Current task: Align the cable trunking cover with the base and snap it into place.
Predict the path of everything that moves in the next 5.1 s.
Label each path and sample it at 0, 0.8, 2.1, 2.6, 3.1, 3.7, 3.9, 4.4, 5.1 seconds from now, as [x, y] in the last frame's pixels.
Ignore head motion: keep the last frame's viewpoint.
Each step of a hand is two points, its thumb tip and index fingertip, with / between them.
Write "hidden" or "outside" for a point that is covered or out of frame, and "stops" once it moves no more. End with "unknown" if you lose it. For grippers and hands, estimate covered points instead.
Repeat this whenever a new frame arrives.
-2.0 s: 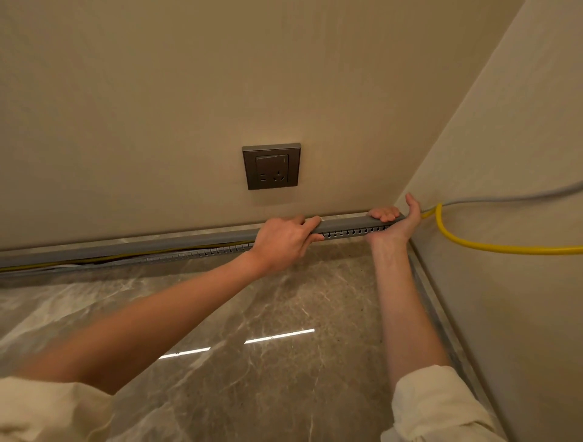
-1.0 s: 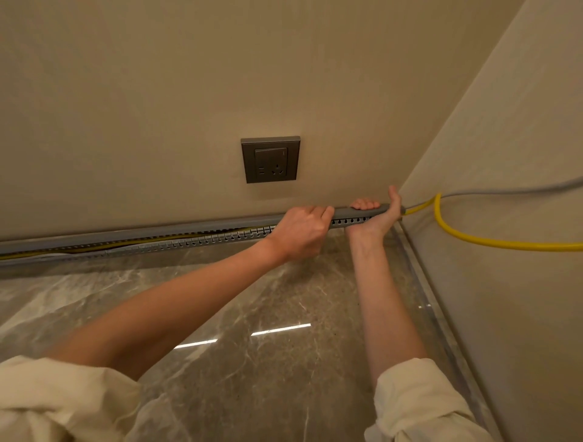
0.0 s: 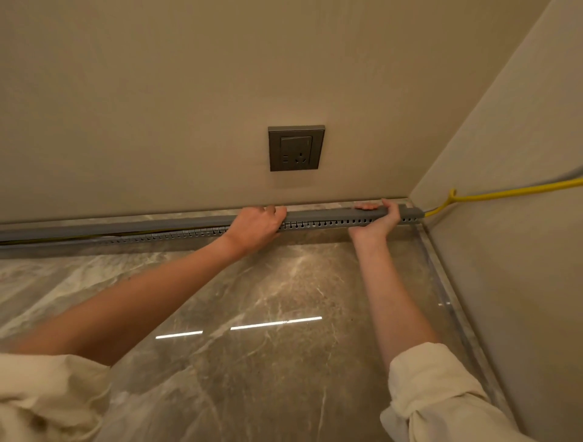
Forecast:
gray trunking cover: [210, 221] [184, 226] [190, 224] [187, 224] [178, 226] [181, 227] [182, 228] [197, 225] [164, 235]
gray slotted trunking base: [208, 232] [184, 236] [187, 235] [179, 235] [168, 239] [179, 239] [180, 238] [200, 233] [164, 243]
left hand: [276, 223]/[274, 210] [272, 224]/[271, 216] [285, 217]/[285, 208] [282, 216]/[280, 206] [271, 224]/[268, 212] [250, 232]/[252, 218] [251, 232]/[251, 223] [214, 238]/[210, 218] [214, 227]/[213, 234]
right hand: [378, 199]/[378, 210] [317, 205]/[317, 216] unknown

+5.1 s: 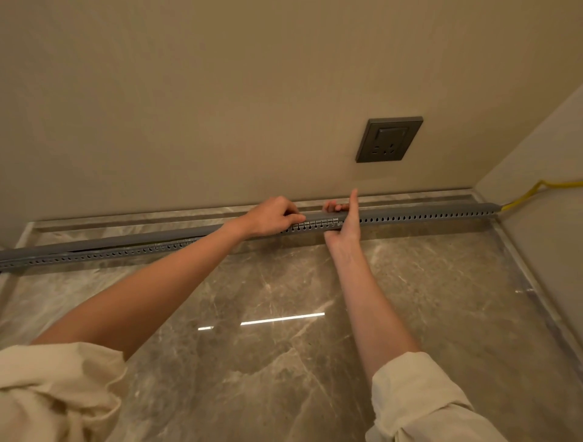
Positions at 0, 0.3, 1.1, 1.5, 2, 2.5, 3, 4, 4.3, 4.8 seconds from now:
gray trunking cover: [255, 225] [251, 224] [267, 218] [262, 223] [229, 233] [187, 253] [170, 218] [166, 232] [161, 223] [163, 228]
gray slotted trunking base: [255, 232] [251, 232] [272, 226] [263, 233] [231, 243] [186, 262] [172, 228] [164, 239] stops
left hand: [302, 217]/[297, 224] [301, 215]/[289, 220] [282, 227]/[271, 220] [276, 238]/[270, 225] [157, 252]/[154, 239] [104, 263]/[101, 249] [111, 234]/[104, 219] [62, 232]/[64, 219] [59, 227]/[61, 218] [56, 232]/[60, 219]
right hand: [351, 189]/[346, 206] [340, 187]/[329, 211] [324, 201]/[340, 218] [286, 235]/[291, 205] [275, 242]/[281, 224] [149, 271]/[151, 253] [141, 237]/[141, 218] [95, 235]/[107, 223] [104, 233]/[112, 221] [77, 236]/[81, 217]

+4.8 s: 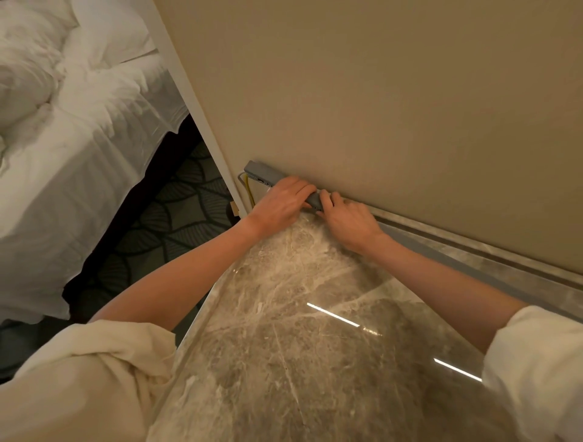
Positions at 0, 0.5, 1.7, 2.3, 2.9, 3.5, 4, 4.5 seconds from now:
gray trunking cover: [405, 242] [402, 240] [392, 253] [397, 251] [400, 249] [403, 258] [429, 276] [471, 287]
gray slotted trunking base: [401, 249] [398, 248] [387, 260] [394, 260] [397, 255] [403, 251] [429, 270] [472, 279]
left hand: [305, 201]/[311, 189] [290, 203]/[292, 184] [287, 185]/[271, 202] [297, 188]/[279, 204] [298, 191]/[280, 210] [287, 184]/[276, 202] [356, 262]/[344, 242] [350, 246]/[343, 240]
right hand: [319, 212]/[325, 193] [319, 210]/[326, 190] [314, 205]/[310, 211] [321, 204]/[316, 211] [315, 201]/[317, 211] [347, 252]/[365, 243] [360, 263]/[383, 248] [438, 288]/[455, 274]

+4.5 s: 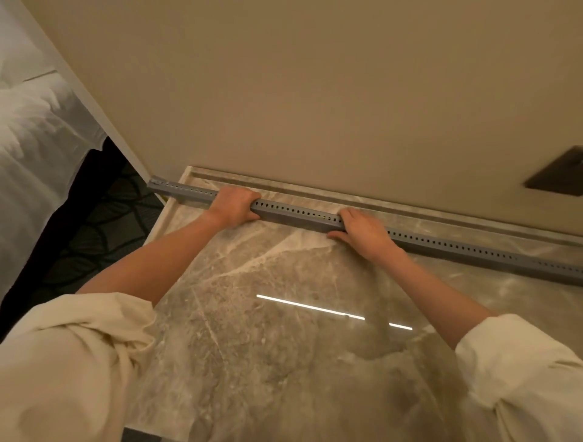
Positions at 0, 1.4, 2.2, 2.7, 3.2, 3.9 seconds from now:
gray trunking cover: [351, 228] [390, 208] [392, 208] [390, 221] [394, 230] [406, 228]
gray slotted trunking base: [351, 221] [390, 200] [393, 200] [391, 213] [396, 222] [408, 220]
left hand: [258, 214]/[251, 209] [328, 199]/[326, 188] [329, 202]/[321, 190] [337, 213]/[325, 202] [413, 236]/[402, 219] [524, 255]/[521, 240]
right hand: [327, 233]/[340, 221] [453, 220]/[442, 202] [442, 220]/[446, 205] [447, 236]/[450, 221] outside outside

